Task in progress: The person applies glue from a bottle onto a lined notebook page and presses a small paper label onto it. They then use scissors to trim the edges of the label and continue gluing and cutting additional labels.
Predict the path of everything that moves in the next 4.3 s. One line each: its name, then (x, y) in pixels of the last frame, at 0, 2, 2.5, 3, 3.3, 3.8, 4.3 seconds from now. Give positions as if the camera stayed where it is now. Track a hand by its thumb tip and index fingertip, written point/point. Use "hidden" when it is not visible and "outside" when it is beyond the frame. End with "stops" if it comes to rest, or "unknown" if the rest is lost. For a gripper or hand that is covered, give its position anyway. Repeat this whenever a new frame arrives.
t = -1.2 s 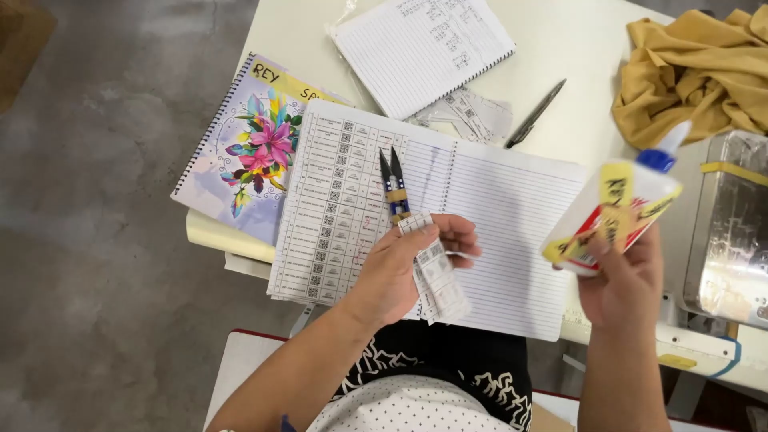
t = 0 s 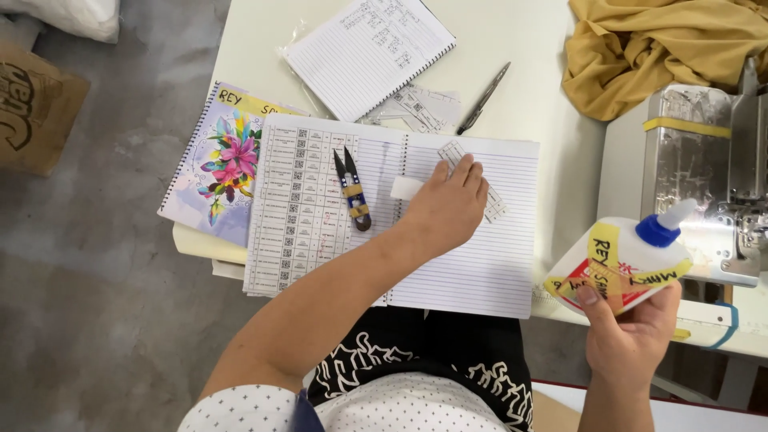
white glue bottle with blue cap: (622, 264) (635, 251) (626, 247) (617, 243) (561, 203) (515, 178) (511, 181)
paper label strip with QR codes: (473, 181) (459, 165) (461, 164) (461, 165) (459, 165) (429, 161) (433, 168)
left hand: (470, 204)/(483, 176) (443, 156)/(468, 156) (443, 154)/(472, 158) (442, 154)/(471, 158) (439, 151)/(470, 158) (428, 143)/(428, 144) (439, 152)/(456, 155)
right hand: (587, 292)/(635, 269) (681, 270)/(664, 249) unknown

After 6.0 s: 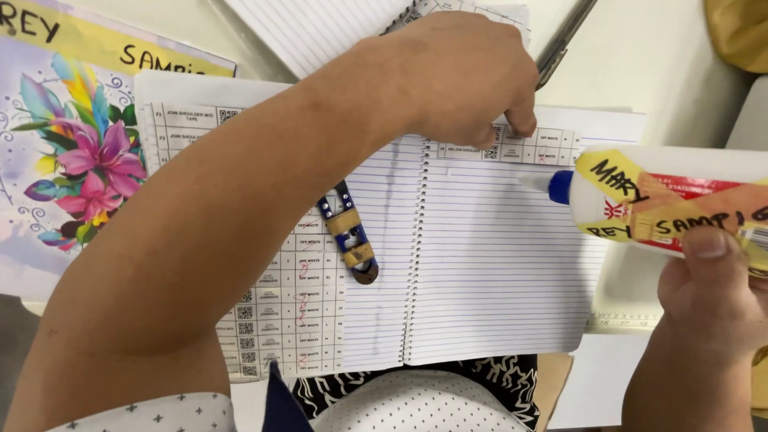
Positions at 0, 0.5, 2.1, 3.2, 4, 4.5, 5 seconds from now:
white glue bottle with blue cap: (684, 202) (644, 306) (634, 302) (674, 319) (713, 305) outside outside
paper label strip with QR codes: (506, 145) (512, 141) (517, 138) (509, 134) (504, 122) (511, 123) (531, 101)
paper label strip with QR codes: hidden hidden hidden hidden (486, 80) (487, 73) (414, 18)
left hand: (484, 138)/(526, 132) (489, 141)/(525, 126) (495, 135)/(524, 125) (485, 132)/(516, 119) (467, 99)/(490, 85) (470, 94)/(452, 90) (499, 113)/(481, 94)
right hand: (706, 224)/(713, 239) (648, 329)/(693, 291) (639, 324)/(655, 292) (665, 343)/(734, 300) (711, 326)/(736, 331) (757, 212)/outside (765, 219)/outside

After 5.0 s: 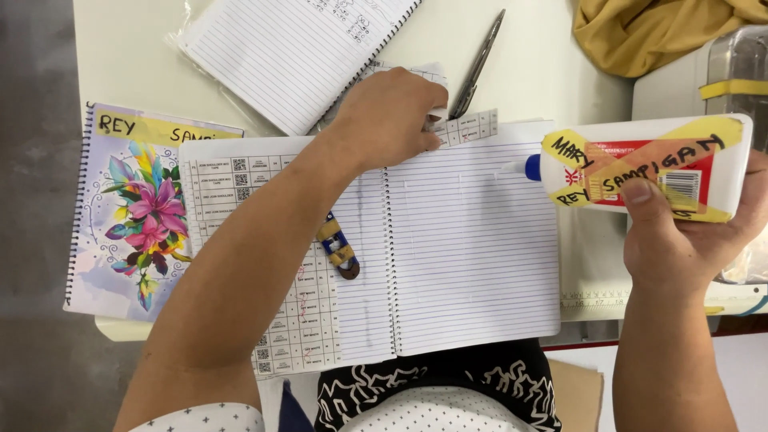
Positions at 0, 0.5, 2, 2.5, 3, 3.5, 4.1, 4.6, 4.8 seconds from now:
white glue bottle with blue cap: (642, 168) (623, 173) (600, 156) (578, 176) (583, 175) (512, 130) (528, 207) (529, 269) (528, 267)
paper label strip with QR codes: (456, 131) (342, 27) (105, 251) (111, 254) (112, 253) (115, 294) (121, 329) (118, 349) (119, 350)
paper label strip with QR codes: (342, 90) (203, 39) (54, 273) (61, 277) (61, 280) (65, 321) (72, 359) (70, 386) (76, 387)
left hand: (436, 143)/(417, 132) (305, 68)/(282, 47) (105, 252)/(95, 264) (111, 260)/(98, 271) (111, 261)/(101, 265) (112, 301)/(102, 305) (118, 335)/(106, 342) (119, 356)/(111, 357) (121, 358)/(116, 359)
right hand: (639, 185)/(709, 158) (623, 190)/(689, 170) (608, 173)/(665, 156) (581, 190)/(636, 161) (587, 199)/(638, 165) (516, 154)/(565, 119) (530, 231)/(578, 190) (531, 291)/(576, 257) (531, 289)/(575, 252)

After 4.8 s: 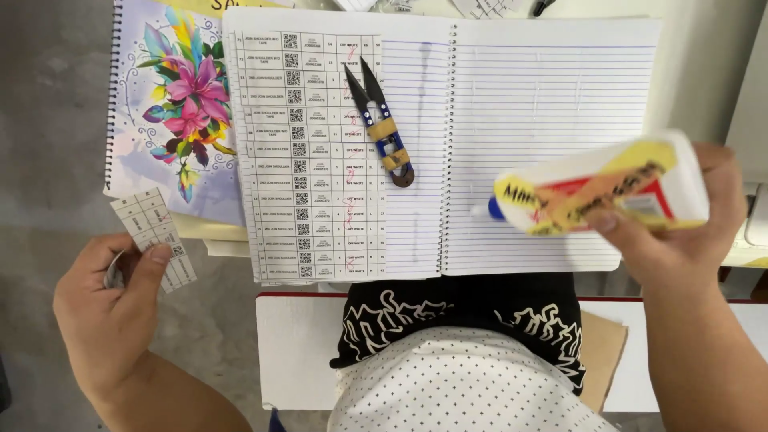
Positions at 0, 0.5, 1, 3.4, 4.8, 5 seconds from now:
white glue bottle with blue cap: (598, 186) (645, 238) (656, 238) outside stops
paper label strip with QR codes: (154, 240) (160, 238) (165, 240) hidden (541, 108) (539, 68)
paper label strip with QR codes: (114, 270) (122, 274) (124, 277) hidden (460, 125) (457, 68)
left hand: (156, 249)/(151, 249) (168, 252)/(155, 259) (172, 253)/(156, 264) unknown
right hand: (598, 210)/(661, 168) (645, 265)/(697, 231) (661, 261)/(730, 228) outside/(722, 16) (594, 128)/(608, 103) (587, 89)/(610, 70)

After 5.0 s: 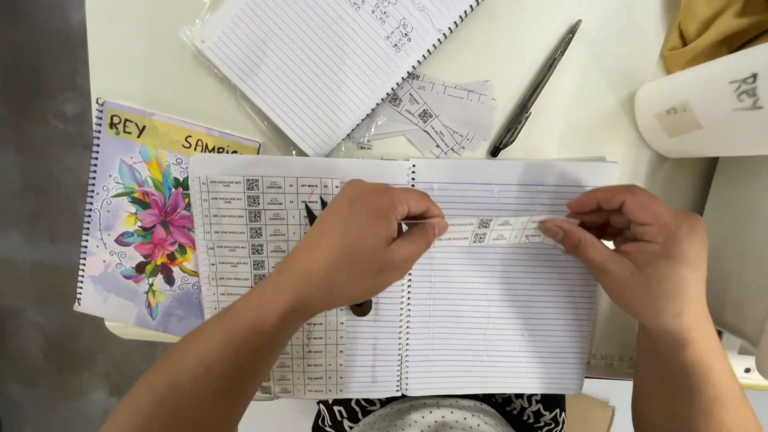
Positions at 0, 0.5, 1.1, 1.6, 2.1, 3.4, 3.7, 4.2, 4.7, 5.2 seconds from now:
paper label strip with QR codes: (494, 232) (483, 200) (485, 199) stops
paper label strip with QR codes: (415, 222) (427, 185) (431, 183) (430, 180) (429, 175) (421, 157) (433, 241) (487, 357) (486, 292) (488, 228)
left hand: (438, 225)/(436, 242) (413, 189)/(398, 203) (413, 188)/(396, 203) (417, 185)/(399, 200) (412, 181)/(398, 191) (428, 179)/(411, 168) (453, 243)/(467, 273) (476, 341)/(506, 324) (428, 285)/(416, 307) (431, 211)/(416, 229)
right hand: (552, 228)/(575, 210) (531, 200)/(565, 178) (529, 199)/(568, 172) (530, 197)/(572, 170) (539, 195)/(586, 161) (548, 193)/(611, 149) (545, 276)/(569, 236) (509, 367)/(509, 357) (547, 282)/(546, 277) (542, 226)/(553, 234)

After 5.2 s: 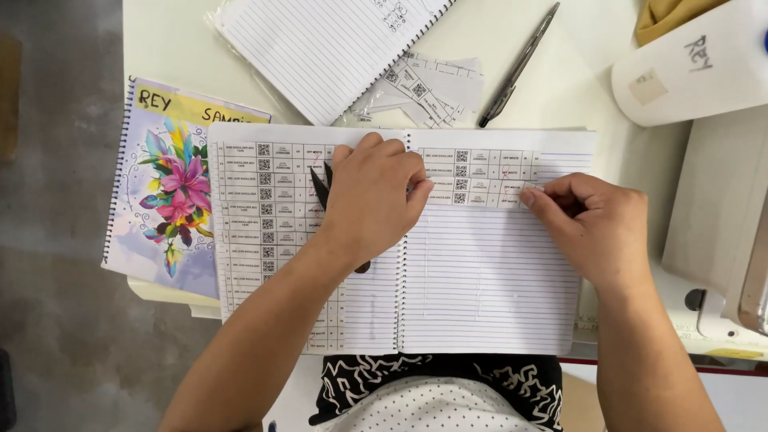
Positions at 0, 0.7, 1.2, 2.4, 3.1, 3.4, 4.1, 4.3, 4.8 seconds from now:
left hand: (425, 180)/(412, 196) (421, 180)/(408, 198) (422, 186)/(412, 198) (426, 182)/(406, 176) (424, 181)/(407, 176) (435, 200)/(430, 171) (463, 233)/(454, 191) (440, 231)/(428, 195) (448, 240)/(442, 213)
right hand: (527, 194)/(539, 202) (521, 195)/(536, 204) (524, 195)/(537, 201) (524, 196)/(552, 179) (527, 195)/(557, 175) (515, 213)/(551, 175) (473, 268)/(515, 185) (491, 267)/(532, 190) (500, 271)/(518, 193)

